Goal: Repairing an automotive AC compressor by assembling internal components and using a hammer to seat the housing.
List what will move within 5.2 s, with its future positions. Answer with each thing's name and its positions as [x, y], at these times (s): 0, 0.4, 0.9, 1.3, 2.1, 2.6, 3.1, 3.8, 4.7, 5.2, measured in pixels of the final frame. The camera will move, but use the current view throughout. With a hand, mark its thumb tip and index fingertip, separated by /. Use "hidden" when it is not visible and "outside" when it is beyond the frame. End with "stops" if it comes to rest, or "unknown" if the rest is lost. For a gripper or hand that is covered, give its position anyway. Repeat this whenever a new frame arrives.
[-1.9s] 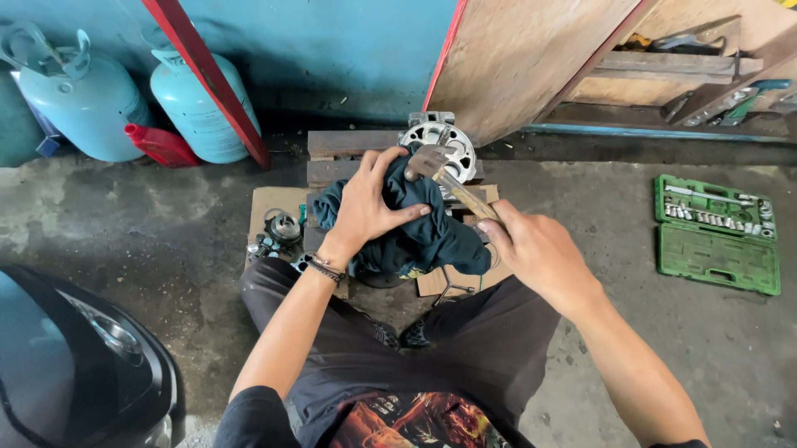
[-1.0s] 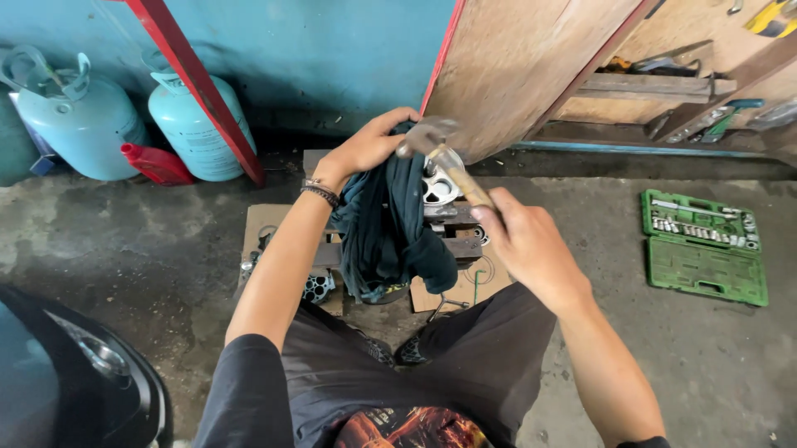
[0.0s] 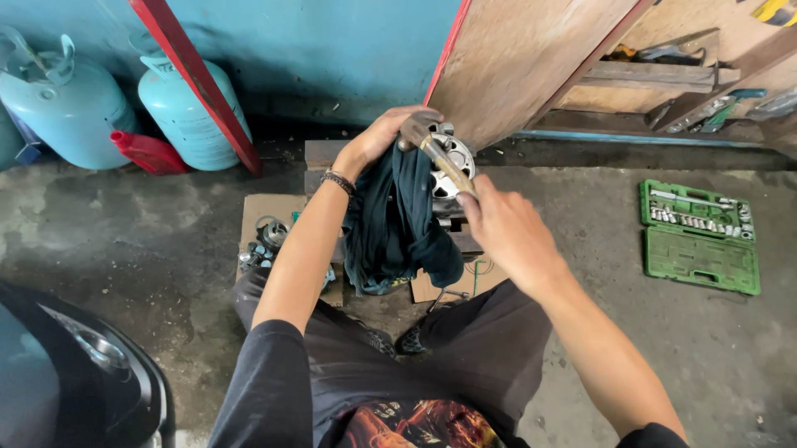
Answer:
claw hammer with wooden handle: [455, 173] [455, 171] [454, 173] [532, 201] [524, 215] [528, 207] [531, 199] [529, 206] [571, 264] [531, 221]
dark teal cloth: [395, 221] [393, 218] [395, 219] [400, 202] [415, 220] [423, 217] [420, 215] [417, 218] [402, 238] [450, 232]
left hand: [421, 121]/[438, 117] [416, 112]/[437, 114] [416, 123]/[439, 114] [406, 134]/[403, 128] [461, 149]/[449, 131] [468, 136]/[455, 124] [465, 131]/[452, 122] [467, 137]/[462, 131] [334, 244]/[315, 222] [511, 134]/[498, 129]
right hand: [464, 199]/[477, 202] [461, 196]/[473, 193] [465, 199]/[475, 197] [537, 236]/[536, 236] [529, 243]/[536, 243] [539, 239]/[547, 240] [541, 233]/[551, 232] [537, 232]/[547, 235] [563, 285]/[549, 280] [511, 237]/[511, 236]

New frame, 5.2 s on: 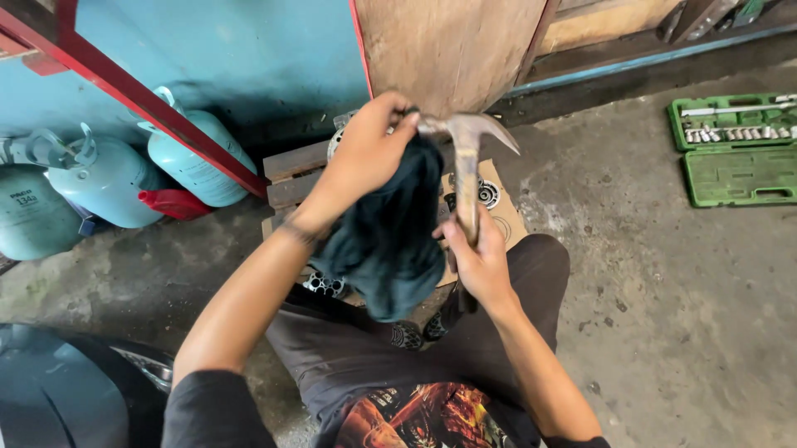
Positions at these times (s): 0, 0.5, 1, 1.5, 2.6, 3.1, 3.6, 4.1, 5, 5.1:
claw hammer with wooden handle: [467, 202] [469, 204] [463, 198] [462, 171] [436, 147] [440, 138] [438, 135] [434, 141] [438, 148] [434, 153]
dark teal cloth: [389, 230] [398, 218] [411, 229] [411, 231] [403, 237] [402, 235] [401, 237] stops
left hand: [419, 120]/[411, 118] [399, 125]/[389, 115] [434, 122]/[438, 107] [386, 134]/[396, 116] [381, 134]/[386, 120] [382, 135]/[385, 118] [381, 136]/[386, 120] [379, 138]/[383, 122] [373, 131]/[383, 120] [372, 129]/[383, 119]
right hand: [449, 222]/[452, 221] [470, 224]/[467, 212] [443, 219]/[453, 204] [465, 199]/[464, 192] [444, 173]/[446, 156] [447, 165]/[451, 149] [451, 159]/[451, 148] [441, 169]/[445, 154] [445, 172]/[450, 165] [442, 177]/[445, 167]

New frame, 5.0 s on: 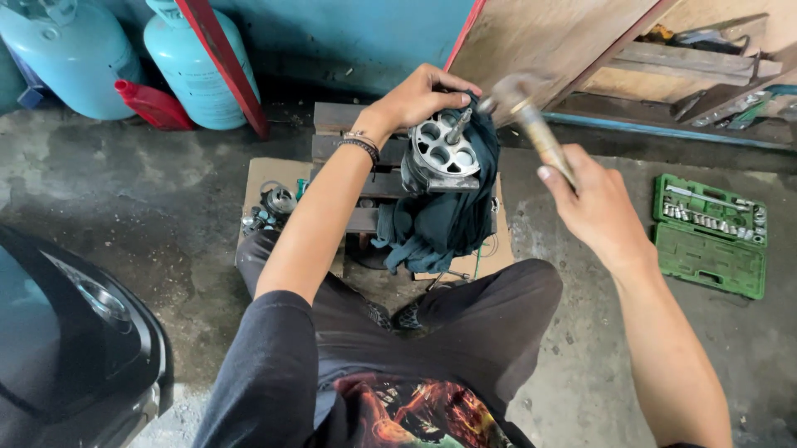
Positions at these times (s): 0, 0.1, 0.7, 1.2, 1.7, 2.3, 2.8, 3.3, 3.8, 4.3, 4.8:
claw hammer with wooden handle: [548, 147] [541, 151] [545, 147] [547, 133] [527, 123] [508, 125] [515, 125] [525, 148] [587, 202] [596, 245] [568, 210]
dark teal cloth: [448, 218] [448, 218] [447, 219] [450, 224] [447, 222] [446, 224] [445, 222] [443, 224] [469, 238] [495, 273] [442, 242]
left hand: [466, 102]/[479, 94] [467, 99]/[479, 93] [465, 99]/[479, 92] [454, 91]/[463, 81] [449, 87]/[453, 80] [448, 87]/[449, 90] [449, 82]/[456, 77] [531, 115]/[542, 114] [505, 276]/[511, 227] [464, 296]/[468, 242] [403, 223]/[411, 203]
right hand: [548, 174]/[551, 168] [541, 178]/[545, 169] [546, 174]/[553, 165] [543, 159]/[548, 147] [522, 155]/[530, 145] [511, 160]/[523, 152] [515, 158]/[524, 155] [497, 149]/[510, 148] [538, 219]/[542, 205] [542, 258]/[530, 267] [526, 228]/[542, 234]

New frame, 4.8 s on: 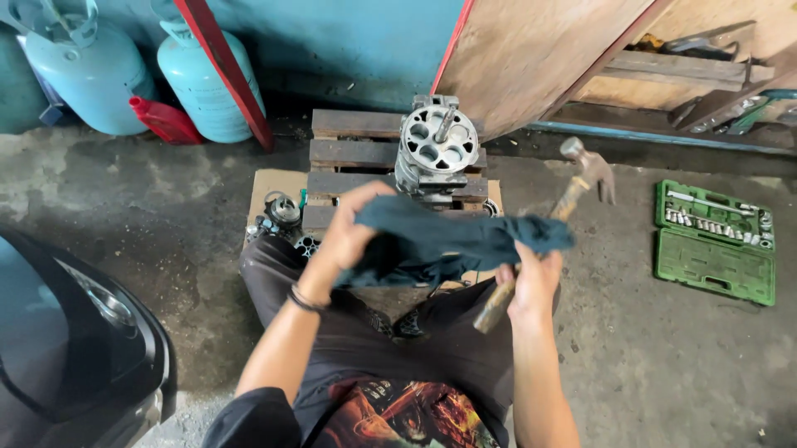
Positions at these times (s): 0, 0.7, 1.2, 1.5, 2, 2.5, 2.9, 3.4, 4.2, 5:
claw hammer with wooden handle: [558, 214] [536, 195] [569, 193] [541, 203] [509, 215] [508, 212] [505, 219] [518, 207] [574, 73] [542, 66]
dark teal cloth: [436, 243] [436, 192] [437, 199] [434, 195] [429, 203] [429, 202] [428, 205] [424, 196] [410, 140] [395, 194]
left hand: [397, 222]/[405, 203] [417, 215]/[432, 178] [447, 200]/[449, 177] [441, 188]/[430, 149] [445, 192]/[434, 144] [443, 190]/[432, 141] [445, 194]/[434, 144] [438, 190]/[404, 158] [432, 52]/[411, 48] [424, 107]/[431, 103]
right hand: [518, 231]/[534, 238] [516, 195]/[523, 195] [542, 214]/[551, 189] [543, 229]/[535, 235] [523, 241]/[523, 224] [523, 240]/[522, 224] [514, 245]/[516, 228] [484, 229]/[506, 219] [538, 90]/[551, 90] [511, 79]/[519, 85]

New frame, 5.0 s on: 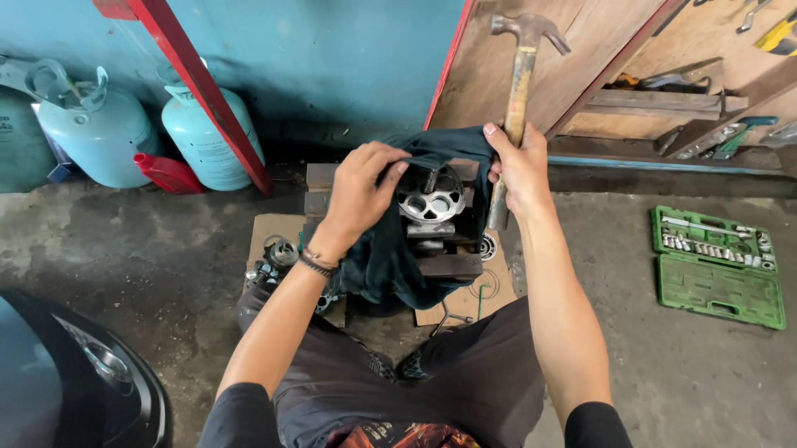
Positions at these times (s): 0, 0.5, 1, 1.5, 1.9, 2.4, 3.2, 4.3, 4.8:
claw hammer with wooden handle: [516, 115] [478, 150] [498, 151] [477, 167] [474, 164] [482, 161] [558, 245] [526, 262] [511, 236]
dark teal cloth: [384, 243] [382, 248] [383, 248] [384, 251] [382, 249] [383, 251] [377, 238] [363, 232] [367, 251]
left hand: [404, 163]/[411, 158] [386, 171]/[414, 141] [418, 157]/[428, 147] [398, 160]/[422, 150] [399, 157]/[422, 148] [399, 159]/[421, 150] [419, 119]/[424, 116] [366, 145]/[366, 134] [358, 227]/[371, 203]
right hand: [487, 127]/[497, 132] [455, 164]/[468, 172] [503, 178]/[516, 186] [488, 190]/[502, 191] [489, 191]/[504, 191] [493, 189]/[508, 185] [531, 256]/[533, 261] [495, 273]/[486, 273] [477, 251]/[487, 227]

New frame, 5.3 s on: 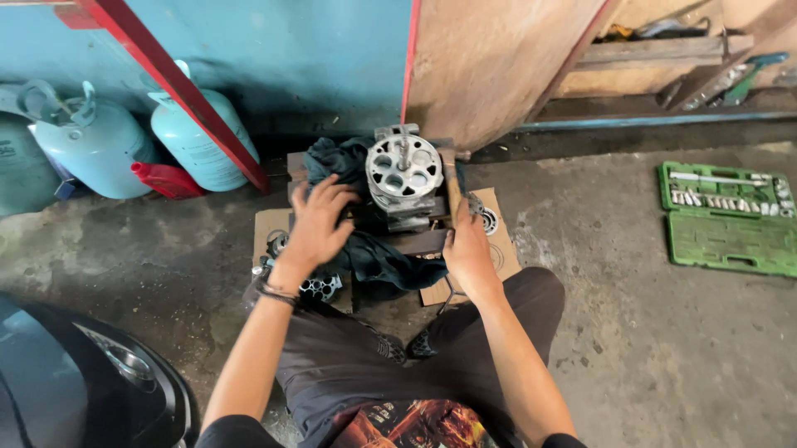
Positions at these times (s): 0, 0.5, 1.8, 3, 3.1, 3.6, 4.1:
claw hammer with wooden handle: [455, 205] [434, 184] stops
silver AC compressor body: [405, 175] [405, 178] [388, 203] [395, 203] [399, 204] [394, 192] [398, 192]
left hand: [354, 225]/[357, 201] [386, 198]/[371, 173] [422, 223]/[342, 195] [436, 236]/[387, 244] [439, 240]/[389, 247] [429, 240]/[365, 236] [382, 222]/[355, 192]
right hand: [451, 233]/[464, 199] [455, 194]/[462, 165] [453, 201]/[435, 201] [439, 213]/[443, 200] [434, 214]/[444, 196] [442, 208]/[438, 183] [438, 210]/[441, 175]

